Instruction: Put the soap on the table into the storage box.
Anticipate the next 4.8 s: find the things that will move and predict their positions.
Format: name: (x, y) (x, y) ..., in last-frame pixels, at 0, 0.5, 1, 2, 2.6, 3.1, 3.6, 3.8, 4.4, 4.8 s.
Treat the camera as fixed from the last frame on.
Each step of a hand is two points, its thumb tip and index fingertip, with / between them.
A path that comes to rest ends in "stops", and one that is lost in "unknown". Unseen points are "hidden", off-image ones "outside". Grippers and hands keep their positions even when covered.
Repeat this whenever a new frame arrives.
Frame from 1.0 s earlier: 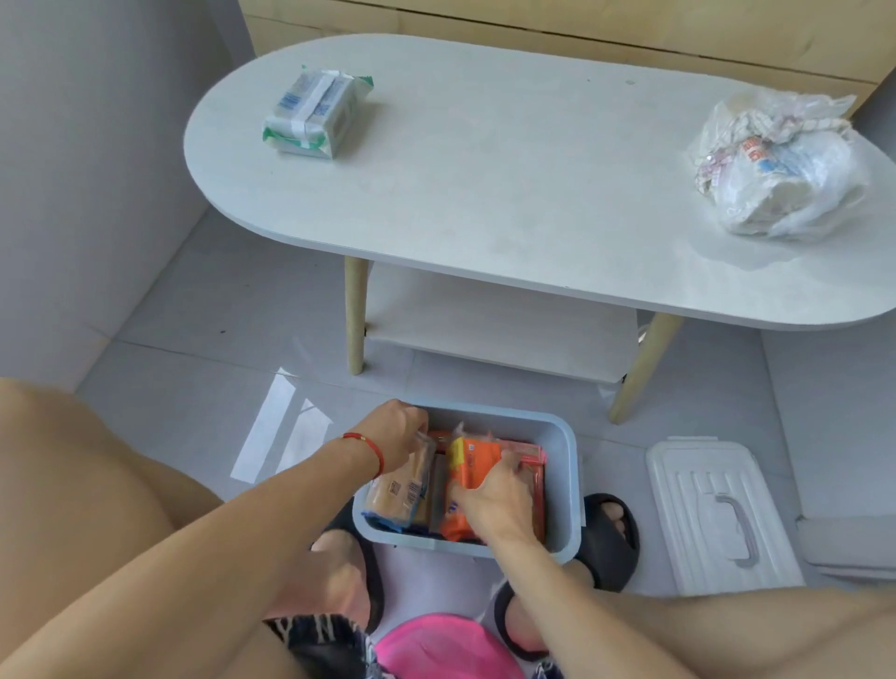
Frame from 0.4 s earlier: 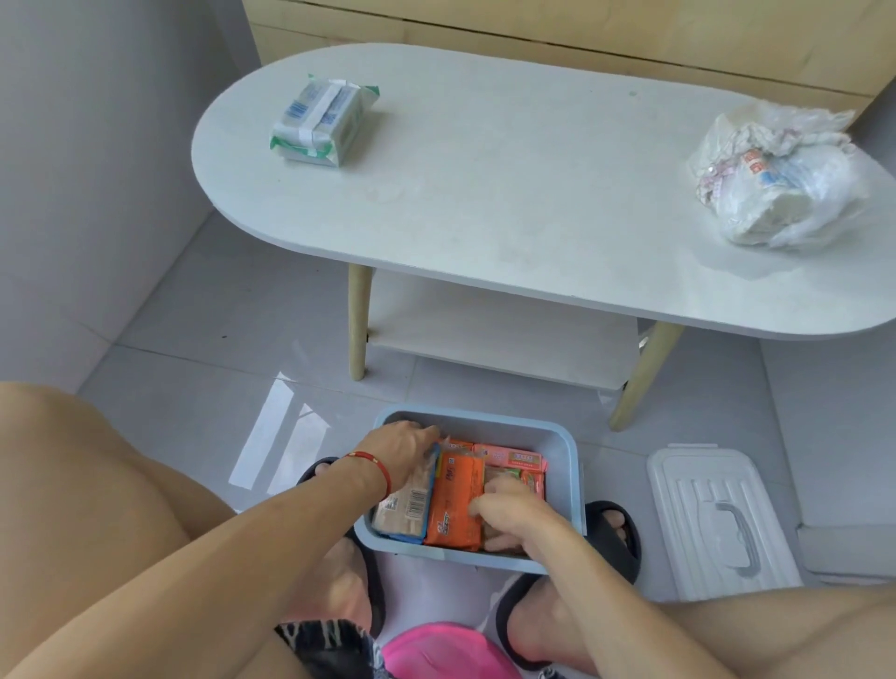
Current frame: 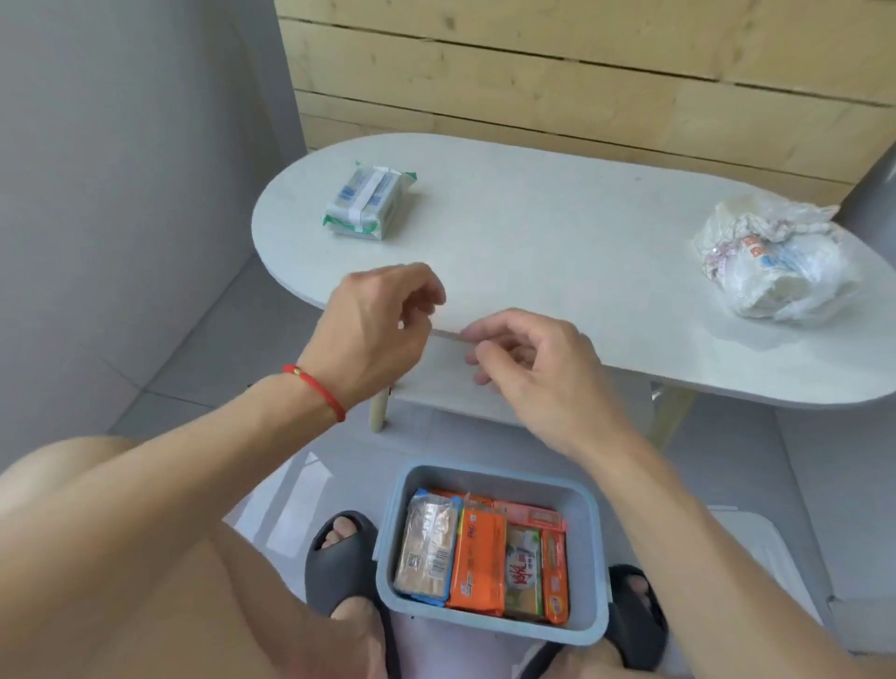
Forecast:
green and white soap pack: (368, 200) (385, 187) (496, 328) (448, 480) (463, 481) stops
soap in white plastic bag: (773, 259) (773, 259) (773, 259) (773, 259) (773, 259) (751, 240) (715, 315) (670, 387) (544, 527) (534, 512)
left hand: (406, 311)/(437, 304) (390, 217)/(360, 194) (503, 357)/(495, 294) (423, 532)/(463, 488) (490, 474)/(507, 460) (572, 346)/(564, 319) (560, 376)/(574, 336) (541, 377)/(548, 374) (447, 476)/(452, 471) (421, 503)/(402, 480)
right hand: (486, 350)/(463, 341) (502, 298)/(482, 286) (510, 367)/(510, 304) (481, 515)/(469, 482) (520, 450)/(511, 446) (722, 258)/(788, 222) (688, 320)/(765, 278) (648, 431)/(725, 349) (511, 538)/(585, 525) (548, 544)/(594, 513)

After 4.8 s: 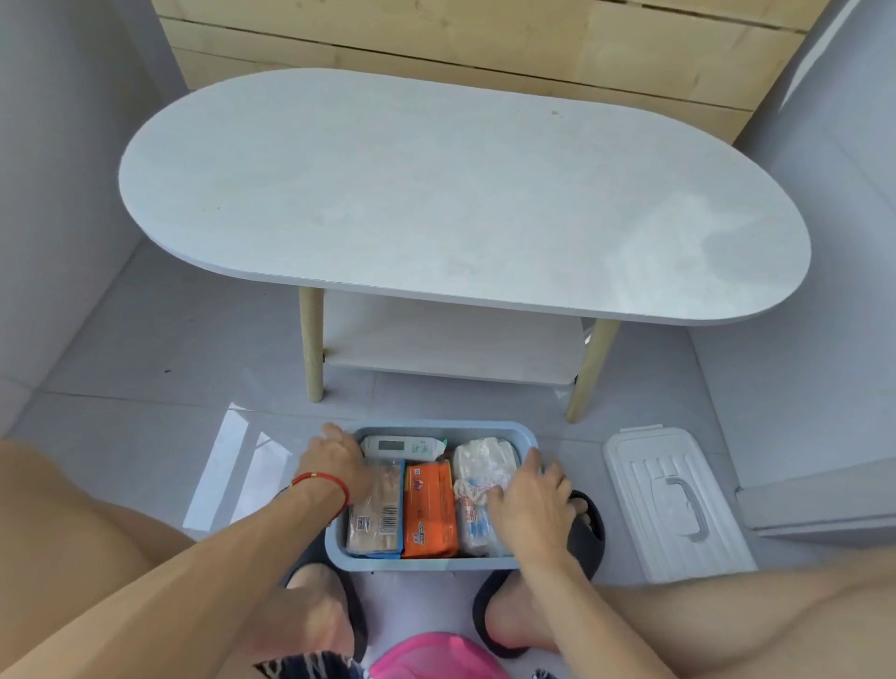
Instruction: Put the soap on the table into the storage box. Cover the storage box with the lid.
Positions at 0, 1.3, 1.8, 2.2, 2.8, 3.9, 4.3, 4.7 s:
white lid with grey handle: (676, 504) (698, 504) (696, 487) (679, 449) (483, 456) (448, 459) stops
left hand: (365, 465)/(344, 446) (668, 464)/(650, 423) (648, 433)/(621, 413) (595, 420)/(559, 400) (379, 447)/(359, 434) (485, 502)/(495, 442) (418, 450)/(429, 408) (392, 432)/(340, 456)
right hand: (494, 484)/(535, 449) (721, 567)/(748, 586) (739, 540)/(776, 560) (755, 495)/(754, 457) (562, 454)/(556, 435) (546, 455)/(550, 470) (495, 461)/(534, 427) (486, 459)/(533, 429)

